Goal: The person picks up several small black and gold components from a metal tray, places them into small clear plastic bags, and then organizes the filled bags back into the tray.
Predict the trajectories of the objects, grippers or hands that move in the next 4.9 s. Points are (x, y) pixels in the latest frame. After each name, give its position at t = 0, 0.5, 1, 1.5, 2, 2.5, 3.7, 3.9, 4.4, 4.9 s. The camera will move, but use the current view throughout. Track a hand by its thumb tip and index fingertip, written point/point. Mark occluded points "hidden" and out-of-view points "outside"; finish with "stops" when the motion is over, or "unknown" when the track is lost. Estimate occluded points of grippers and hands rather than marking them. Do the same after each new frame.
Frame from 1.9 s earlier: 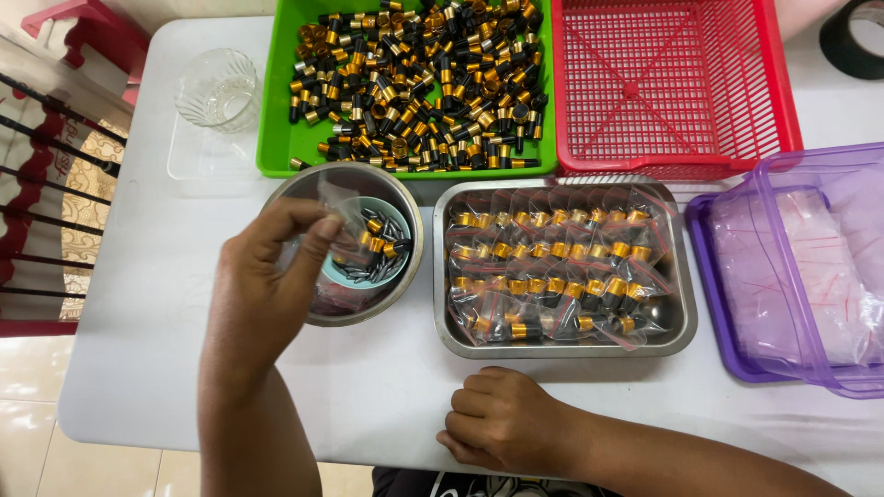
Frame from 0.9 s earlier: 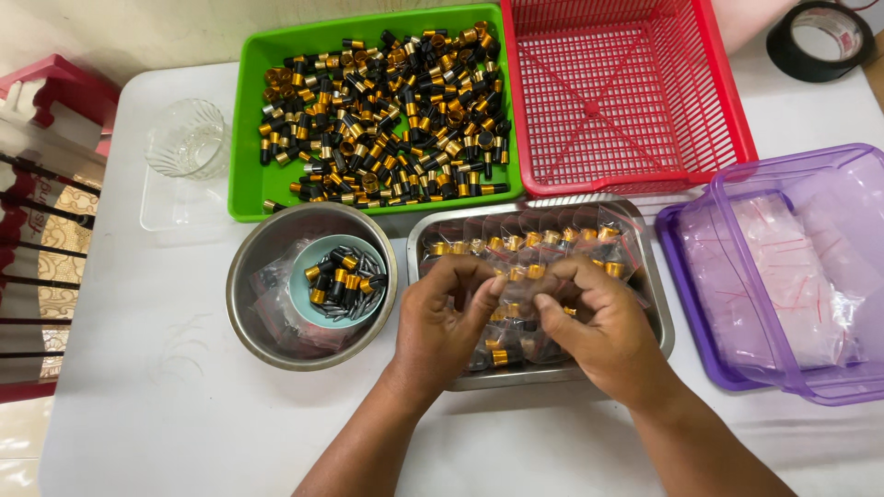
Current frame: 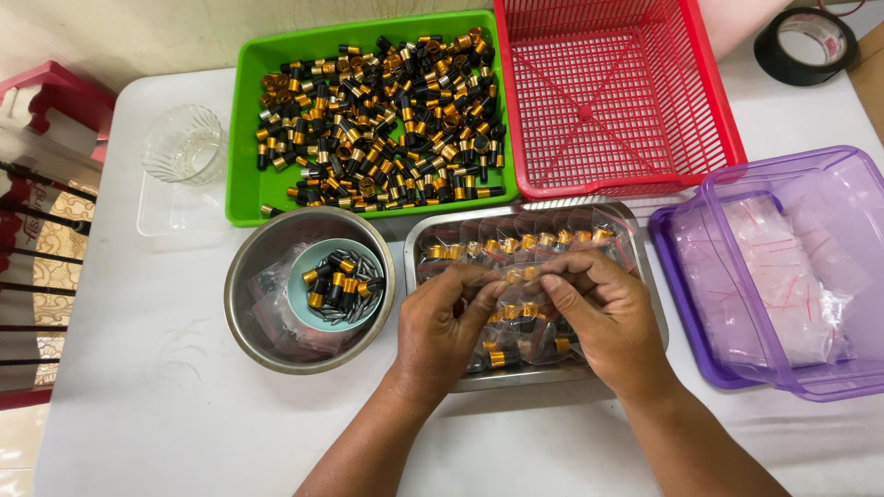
small clear zip bag: (522, 293) (522, 293) (524, 290) (524, 290) (526, 299) (528, 315) (522, 289) (522, 277) (519, 280) (523, 303)
left hand: (500, 283)/(496, 280) (498, 282)/(496, 276) (496, 279)/(501, 274) (498, 280)/(502, 272) (490, 285)/(498, 293) (559, 348)/(541, 285) (503, 286)/(497, 253) (515, 300)/(486, 248) (498, 290)/(479, 245) (532, 317)/(531, 268)
right hand: (547, 280)/(543, 274) (547, 278)/(546, 269) (555, 274)/(551, 264) (556, 271)/(552, 271) (572, 276)/(562, 311) (542, 300)/(549, 326) (550, 281)/(550, 269) (559, 274)/(569, 256) (556, 276)/(561, 266) (527, 292)/(519, 306)

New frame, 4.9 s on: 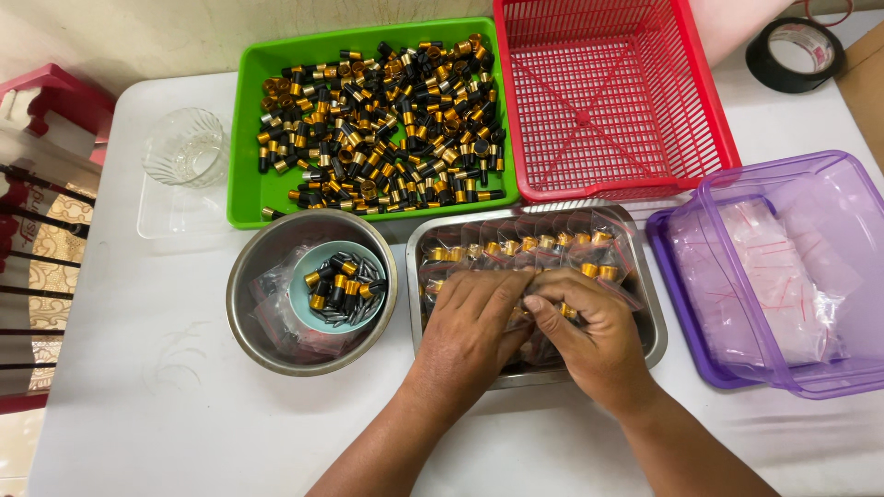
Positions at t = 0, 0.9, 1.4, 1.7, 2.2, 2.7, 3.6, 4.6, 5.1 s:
small clear zip bag: (525, 304) (512, 304) (516, 298) (506, 311) (505, 297) (505, 283) (476, 291) (490, 318) (488, 319)
black and gold component: (370, 290) (370, 290) (370, 290) (370, 290) hidden hidden (529, 277) (525, 301) (522, 302)
left hand: (533, 319)/(532, 270) (510, 312)/(513, 272) (527, 306)/(515, 278) (525, 311)/(511, 287) (490, 291)/(486, 279) (486, 291)/(487, 273) (509, 291)/(489, 255) (514, 309)/(516, 290) (514, 308)/(517, 292)
right hand: (530, 292)/(521, 307) (515, 320)/(507, 311) (545, 295)/(530, 285) (504, 295)/(499, 288) (358, 287)/(344, 282) (359, 287)/(343, 284) (541, 291)/(539, 270) (534, 319)/(535, 286) (530, 319)/(527, 300)

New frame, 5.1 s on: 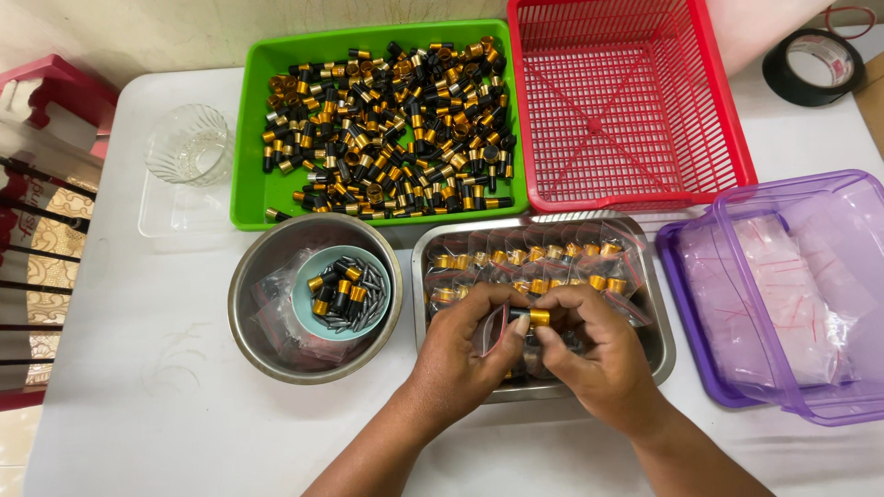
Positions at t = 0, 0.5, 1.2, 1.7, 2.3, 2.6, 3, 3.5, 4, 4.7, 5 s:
small clear zip bag: (496, 333) (499, 335) (498, 334) (497, 334) (499, 335) (498, 336) (496, 334) (496, 333) (493, 330) (495, 324) (515, 329)
black and gold component: (530, 316) (535, 319) (531, 318) (533, 321) (536, 320) (537, 324) (532, 322) (534, 324) (530, 321) (543, 304) (578, 289)
left hand: (523, 323)/(526, 306) (527, 325)/(527, 308) (523, 326)/(525, 306) (523, 323)/(526, 306) (528, 326)/(530, 309) (528, 328)/(531, 311) (524, 322)/(527, 308) (526, 325)/(526, 308) (521, 321)/(524, 307) (525, 319)/(512, 299) (547, 364)/(508, 294)
right hand: (539, 333)/(536, 314) (546, 329)/(540, 318) (540, 327)/(536, 322) (536, 337)/(538, 316) (542, 331)/(539, 319) (542, 337)/(542, 329) (536, 341)/(537, 319) (535, 336)/(526, 331) (529, 335)/(522, 315) (551, 321)/(552, 299) (588, 308)/(589, 282)

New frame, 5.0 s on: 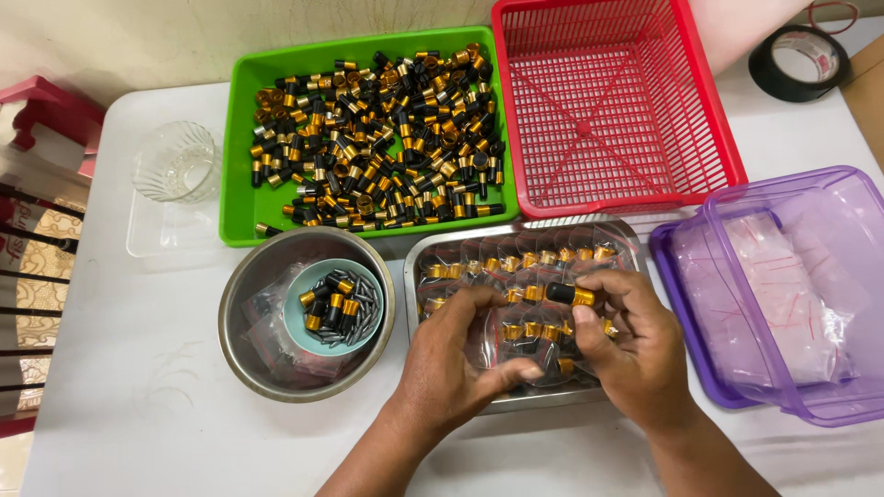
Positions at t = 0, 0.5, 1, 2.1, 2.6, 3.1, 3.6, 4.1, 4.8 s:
small clear zip bag: (508, 338) (505, 336) (491, 340) (517, 317) (517, 324) (515, 330) (519, 332) (517, 335) (506, 340)
black and gold component: (570, 295) (536, 322) (496, 336) (512, 318) (512, 331) (509, 334) (519, 334) (520, 339) hidden
left hand: (541, 373)/(500, 302) (546, 366)/(501, 327) (499, 331)/(490, 325) (515, 331)/(507, 311) (527, 341)/(516, 322) (520, 330)/(514, 314) (511, 327)/(505, 322) (523, 332)/(509, 326) (525, 329)/(520, 327)
right hand: (581, 314)/(581, 287) (552, 339)/(548, 307) (500, 353)/(511, 334) (548, 321)/(536, 311) (538, 324)/(529, 324) (535, 339)/(518, 335) (542, 332)/(540, 319) (543, 328)/(542, 331) (532, 340)/(534, 342)

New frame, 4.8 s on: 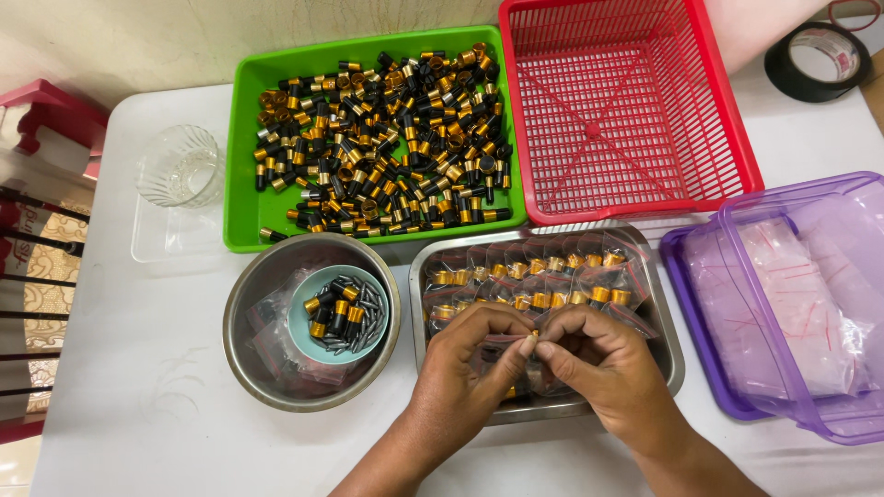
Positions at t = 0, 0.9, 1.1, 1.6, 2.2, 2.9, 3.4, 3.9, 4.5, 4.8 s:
small clear zip bag: (514, 351) (512, 355) (511, 358) (537, 354) (556, 353) (535, 345) (527, 337) (546, 322) stops
black and gold component: hidden hidden hidden hidden (544, 364) (523, 353) (514, 340) (530, 331) stops
left hand: (533, 341)/(528, 338) (533, 345)/(529, 347) (536, 350)/(529, 354) (516, 338)/(510, 345) (544, 366)/(522, 306) (538, 367)/(539, 324) (537, 357)/(532, 316) (536, 352)/(524, 324) (526, 340)/(516, 340) (532, 348)/(521, 326)
right hand: (540, 349)/(542, 352) (541, 349)/(537, 357) (544, 350)/(542, 362) (560, 340)/(559, 349) (580, 325)/(578, 330) (574, 327)/(570, 329) (546, 351)/(531, 320) (581, 319)/(568, 313) (572, 321)/(565, 318) (573, 321)/(564, 323)

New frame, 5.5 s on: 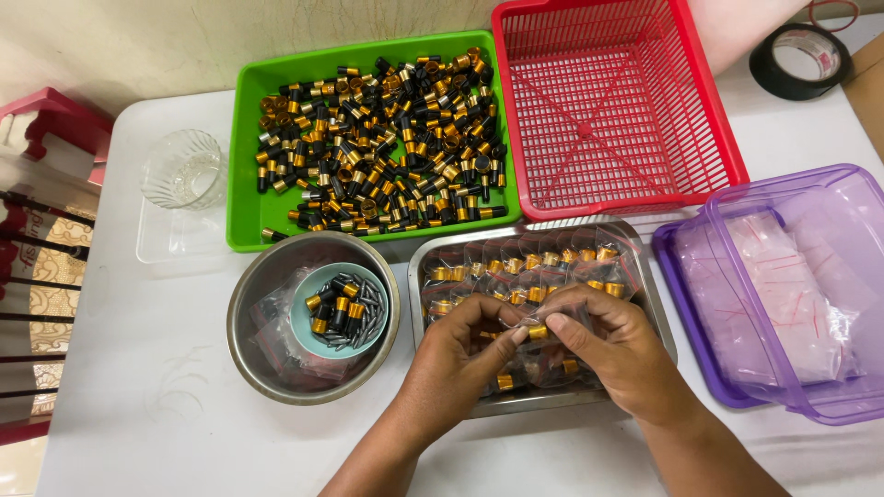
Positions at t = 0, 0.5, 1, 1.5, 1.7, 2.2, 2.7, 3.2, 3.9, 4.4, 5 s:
small clear zip bag: (536, 329) (540, 307) (539, 303) (535, 305) (536, 304) (540, 305) (539, 304) (542, 300) (533, 314) (525, 321) (525, 320)
black and gold component: (533, 333) (532, 323) (527, 315) (523, 317) (518, 313) (537, 317) (525, 325) (528, 321) (533, 320) stops
left hand: (523, 332)/(519, 327) (519, 328)/(504, 304) (517, 319)/(501, 300) (534, 336)/(515, 303) (528, 338)/(511, 297) (498, 315)/(488, 285) (517, 323)/(504, 296) (521, 328)/(503, 285) (527, 336)/(518, 307) (503, 310)/(503, 308) (485, 304)/(486, 299)
right hand: (551, 322)/(540, 326) (555, 323)/(541, 288) (535, 331)/(527, 309) (544, 322)/(530, 307) (539, 318)/(526, 310) (582, 287)/(564, 289) (528, 330)/(517, 296) (524, 343)/(518, 340) (539, 321)/(529, 304) (536, 329)/(527, 307) (543, 325)/(535, 286)

